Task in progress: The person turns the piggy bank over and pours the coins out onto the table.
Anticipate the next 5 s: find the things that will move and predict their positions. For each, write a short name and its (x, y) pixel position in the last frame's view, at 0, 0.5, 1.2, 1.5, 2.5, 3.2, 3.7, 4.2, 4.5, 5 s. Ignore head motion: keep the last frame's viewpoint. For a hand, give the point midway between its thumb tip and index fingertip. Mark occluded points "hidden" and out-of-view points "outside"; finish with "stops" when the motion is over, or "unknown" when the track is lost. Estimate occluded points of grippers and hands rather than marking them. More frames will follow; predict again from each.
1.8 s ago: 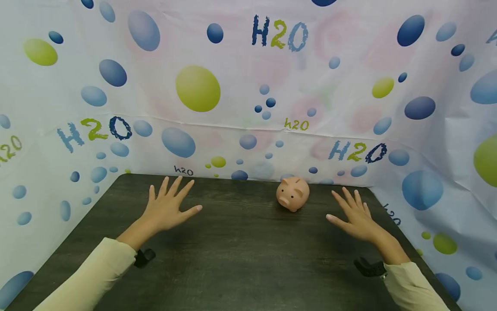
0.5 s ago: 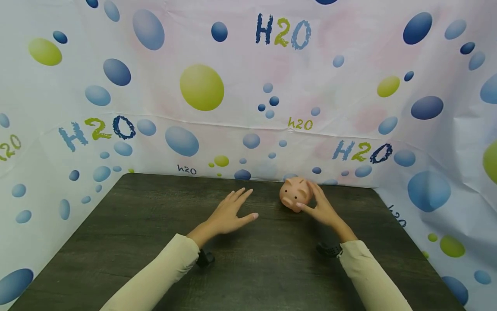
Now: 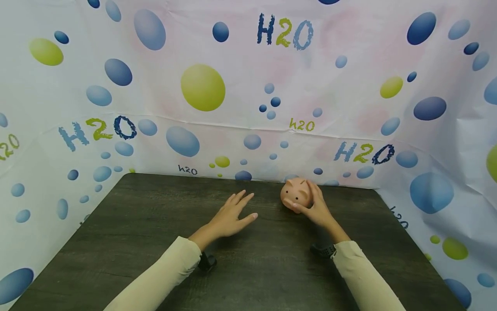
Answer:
pink piggy bank: (297, 194) (297, 195) (293, 199) (287, 203) (264, 218) (262, 224) (260, 218) stops
right hand: (301, 192) (301, 192) (296, 196) (290, 201) (271, 213) (270, 216) (269, 215) (269, 220) (270, 216) (274, 212)

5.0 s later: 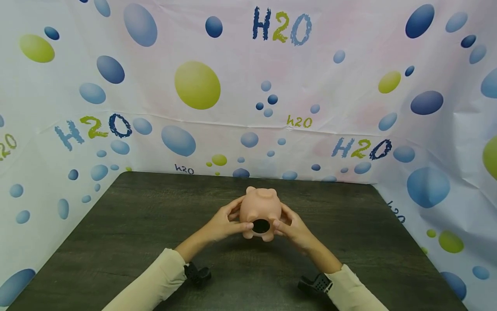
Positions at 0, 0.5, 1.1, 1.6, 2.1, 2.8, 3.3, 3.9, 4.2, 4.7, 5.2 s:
pink piggy bank: (260, 213) (262, 212) (260, 211) (260, 209) (255, 203) (254, 205) (255, 205) (254, 207) stops
round black stopper: (261, 225) (263, 223) (262, 220) (263, 219) (260, 211) (263, 213) (264, 214) stops
right hand: (272, 210) (272, 212) (271, 213) (271, 212) (285, 206) (263, 214) (262, 214) (263, 214) (263, 216) stops

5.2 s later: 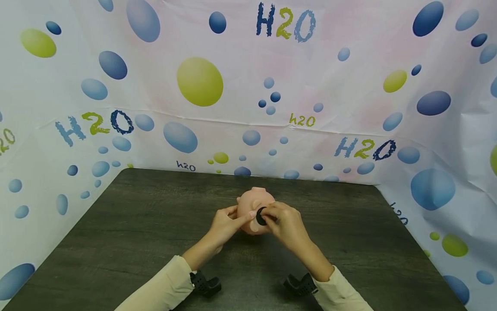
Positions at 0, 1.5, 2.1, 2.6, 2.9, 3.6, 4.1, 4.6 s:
round black stopper: (262, 216) (276, 206) (303, 207) (312, 219) (308, 218) (307, 221) hidden hidden
left hand: (249, 209) (246, 207) (243, 207) (242, 205) (241, 202) (241, 203) (246, 209) (248, 213)
right hand: (261, 218) (276, 206) (304, 207) (310, 220) (309, 221) (309, 221) (295, 217) (276, 218)

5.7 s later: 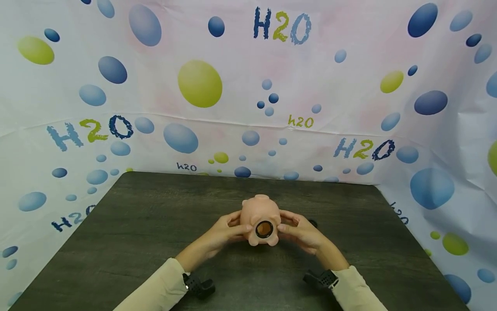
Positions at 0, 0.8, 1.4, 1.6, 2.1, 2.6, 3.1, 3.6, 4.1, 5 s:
pink piggy bank: (260, 219) (260, 226) (258, 230) (258, 229) (258, 229) (257, 228) (258, 227) (255, 230) (255, 230) (255, 224)
left hand: (250, 218) (252, 219) (253, 221) (250, 221) (248, 226) (248, 228) (248, 223) (245, 227) (245, 227) (245, 216)
right hand: (274, 219) (271, 221) (263, 228) (266, 228) (268, 227) (265, 230) (267, 227) (264, 229) (264, 229) (265, 222)

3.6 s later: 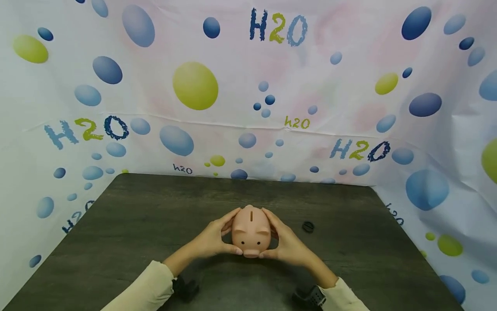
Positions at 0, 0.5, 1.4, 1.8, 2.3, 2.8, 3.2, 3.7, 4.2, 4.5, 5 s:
pink piggy bank: (251, 231) (251, 230) (251, 225) (252, 231) (256, 215) (252, 228) (254, 227) (255, 224) (255, 224) (255, 226) (258, 207)
left hand: (241, 228) (240, 228) (241, 216) (243, 225) (242, 211) (241, 226) (242, 221) (242, 216) (245, 217) (244, 219) (246, 203)
right hand: (260, 230) (260, 230) (261, 222) (261, 227) (267, 216) (263, 229) (265, 223) (266, 221) (265, 219) (264, 221) (268, 204)

